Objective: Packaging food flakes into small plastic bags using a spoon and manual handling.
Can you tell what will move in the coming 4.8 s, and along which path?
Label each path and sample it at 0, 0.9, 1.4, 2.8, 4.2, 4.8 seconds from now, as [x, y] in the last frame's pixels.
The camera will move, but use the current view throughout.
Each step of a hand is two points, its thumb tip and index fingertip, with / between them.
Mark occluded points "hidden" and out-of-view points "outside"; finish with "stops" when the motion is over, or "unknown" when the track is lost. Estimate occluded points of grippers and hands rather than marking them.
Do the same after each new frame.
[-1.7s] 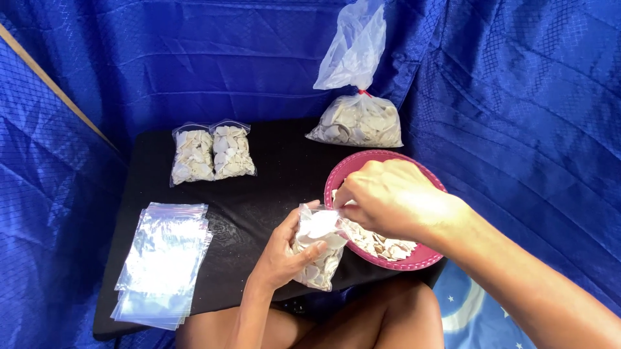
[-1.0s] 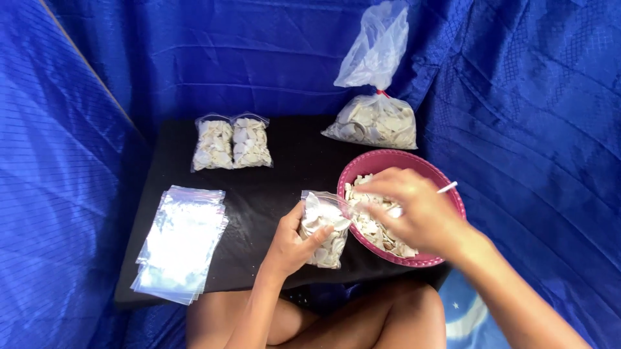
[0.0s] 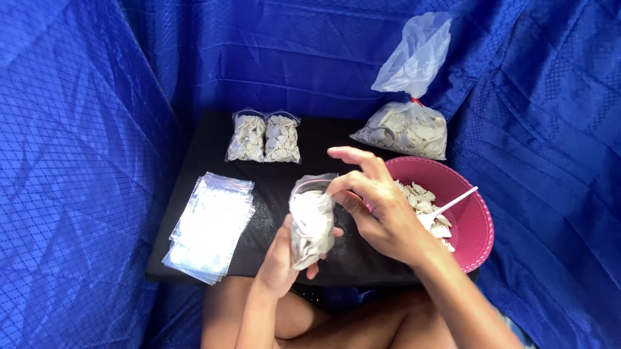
small clear zip bag of flakes: [311, 221] [300, 202] [301, 214] [302, 224] [300, 205] [319, 213]
left hand: [285, 218]/[320, 203] [315, 212]/[298, 198] [310, 205]/[299, 173] [310, 209]/[306, 209] [302, 207]/[300, 196] [309, 201]/[306, 181]
right hand: [336, 201]/[330, 198] [307, 230]/[321, 192] [301, 239]/[309, 206] [296, 240]/[307, 203] [304, 240]/[312, 205] [324, 241]/[314, 216]

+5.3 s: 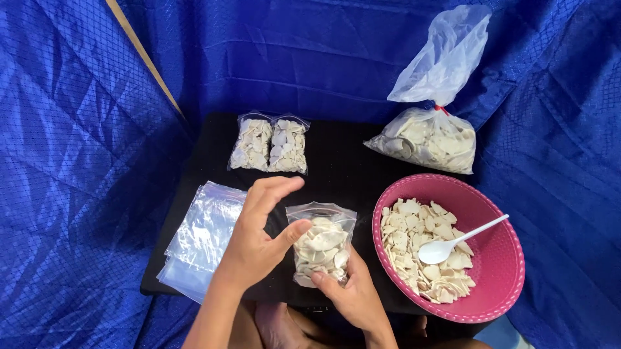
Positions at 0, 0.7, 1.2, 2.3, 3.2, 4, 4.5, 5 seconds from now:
small clear zip bag of flakes: [321, 244] [315, 244] [307, 233] [353, 256] [363, 264] [361, 265] [365, 259] [361, 258]
white plastic spoon: [456, 240] [456, 240] [456, 240] [452, 243] [498, 241] [487, 249] [474, 218] [477, 231]
left hand: [311, 224]/[302, 184] [328, 218]/[320, 219] [306, 237]/[311, 224] [351, 236]/[368, 215] [362, 248]/[377, 228] [362, 247]/[376, 230] [364, 242]/[377, 227] [362, 239]/[373, 227]
right hand: [318, 278]/[318, 240] [314, 274]/[314, 243] [314, 260]/[328, 220] [472, 242]/[460, 227] [517, 244]/[527, 260] [503, 252]/[507, 257] [488, 225]/[489, 227] [441, 261]/[435, 266]

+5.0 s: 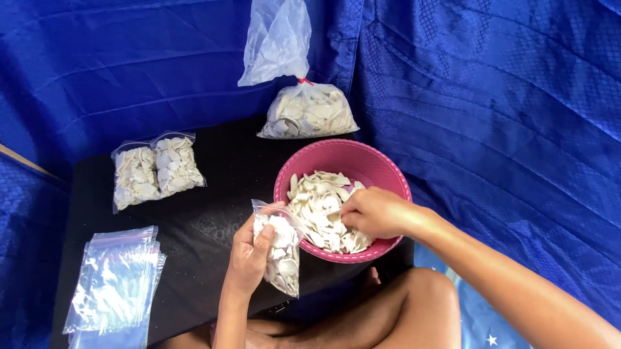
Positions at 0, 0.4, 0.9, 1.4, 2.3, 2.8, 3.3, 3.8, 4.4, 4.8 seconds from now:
small clear zip bag of flakes: [278, 247] [276, 251] [280, 254] [280, 255] [279, 253] [282, 255] [285, 258] stops
white plastic spoon: [366, 183] [368, 194] [360, 198] [329, 195] [342, 199] [349, 201] [342, 200] [302, 206] [322, 216] [356, 203]
left hand: [272, 229]/[282, 213] [270, 234]/[280, 211] [274, 236]/[283, 212] [273, 237]/[281, 211] [273, 232]/[283, 210] [274, 237]/[282, 210] [279, 243]/[285, 211] [280, 242]/[288, 222] [280, 243]/[285, 210] [274, 237]/[284, 209]
right hand: [351, 220]/[350, 227] [382, 191]/[399, 203] [376, 199]/[383, 203] [336, 197]/[335, 198] [332, 208]/[340, 211] [360, 202]/[357, 206] [353, 201]/[349, 204] [315, 202]/[319, 202] [337, 208]/[349, 204] [372, 201]/[377, 200]

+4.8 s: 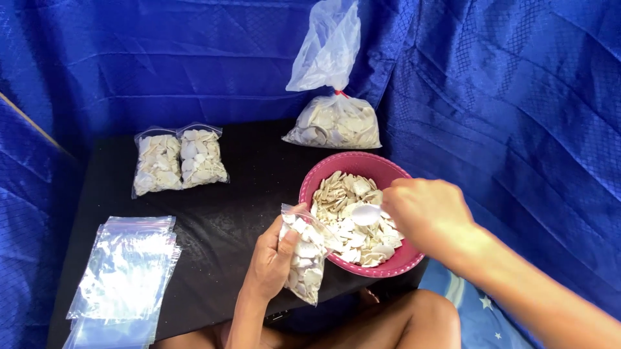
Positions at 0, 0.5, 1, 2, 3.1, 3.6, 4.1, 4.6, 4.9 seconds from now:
white plastic spoon: [379, 210] [387, 197] [394, 183] [381, 203] [369, 216] [378, 211] [355, 211] [346, 205] [353, 193]
left hand: [296, 234]/[306, 209] [287, 228]/[302, 207] [290, 228]/[304, 205] [292, 232]/[307, 208] [305, 237]/[312, 211] [285, 228]/[298, 208] [278, 228]/[292, 209] [286, 232]/[300, 211] [282, 232]/[295, 210]
right hand: [394, 211]/[398, 210] [357, 216]/[357, 218] [403, 182]/[409, 187] [391, 203]/[384, 206] [386, 226]/[390, 215] [391, 211]/[397, 214] [365, 214]/[364, 214] [361, 208]/[354, 205] [366, 196]/[363, 195]

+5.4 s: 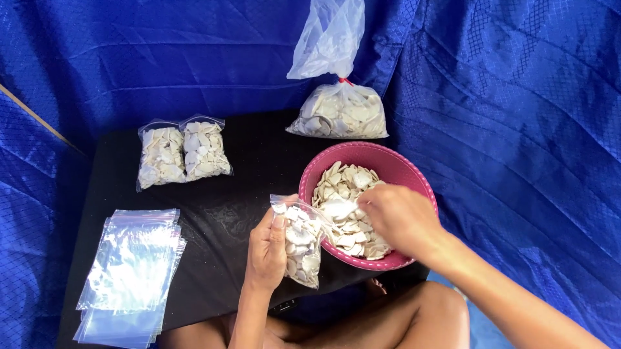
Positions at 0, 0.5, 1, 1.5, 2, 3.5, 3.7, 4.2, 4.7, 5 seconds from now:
small clear zip bag of flakes: [301, 241] [300, 242] [303, 242] [303, 237] [268, 235] [230, 249] [234, 238] [213, 224] [244, 227] [232, 238]
white plastic spoon: [356, 204] [370, 195] [342, 197] [389, 206] [372, 220] stops
left hand: [280, 219]/[297, 201] [281, 221]/[301, 201] [285, 221]/[300, 201] [283, 216]/[298, 195] [243, 214]/[262, 193] [221, 211]/[224, 207] [193, 183]/[190, 163] [214, 230]/[210, 211] [215, 251]/[195, 213] [221, 229]/[224, 204]
right hand: [367, 207]/[365, 208] [384, 198]/[376, 196] [352, 200]/[352, 195] [401, 208]/[410, 216] [339, 231]/[331, 202] [244, 280]/[232, 252] [246, 274]/[238, 242] [249, 262]/[247, 223] [245, 270]/[233, 231] [245, 265]/[230, 250]

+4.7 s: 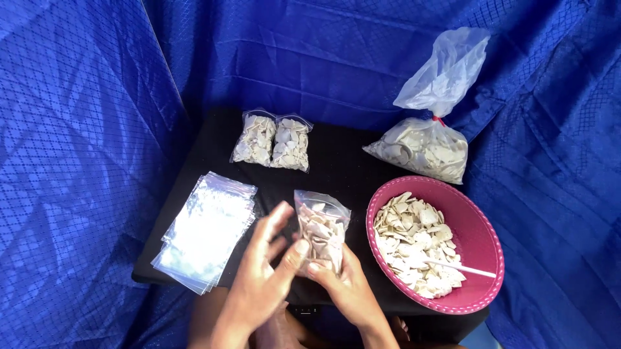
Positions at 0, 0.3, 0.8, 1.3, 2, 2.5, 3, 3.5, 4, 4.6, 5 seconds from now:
small clear zip bag of flakes: [321, 233] [310, 239] [305, 226] [311, 231] [308, 237] [308, 238] [304, 252] [305, 249] [308, 233] [356, 237] [362, 242]
white plastic spoon: [441, 264] [441, 264] [441, 264] [441, 264] [441, 264] [441, 264] [441, 264] [441, 264] [441, 264] [438, 273] [446, 241]
left hand: [303, 245]/[288, 207] [307, 228]/[312, 207] [298, 212]/[305, 205] [303, 221]/[306, 235] [322, 219]/[320, 201] [316, 218]/[310, 216] [324, 243]/[313, 242] [292, 210]/[294, 199] [306, 250]/[304, 225] [357, 239]/[357, 223] [360, 250]/[362, 233]
right hand: [313, 271]/[309, 233] [315, 267]/[301, 249] [318, 256]/[319, 226] [301, 265]/[310, 233] [297, 266]/[305, 237] [300, 268]/[306, 239] [303, 285]/[302, 257] [303, 288]/[301, 251] [303, 275]/[323, 227] [437, 279]/[442, 271] [452, 235]/[452, 237]

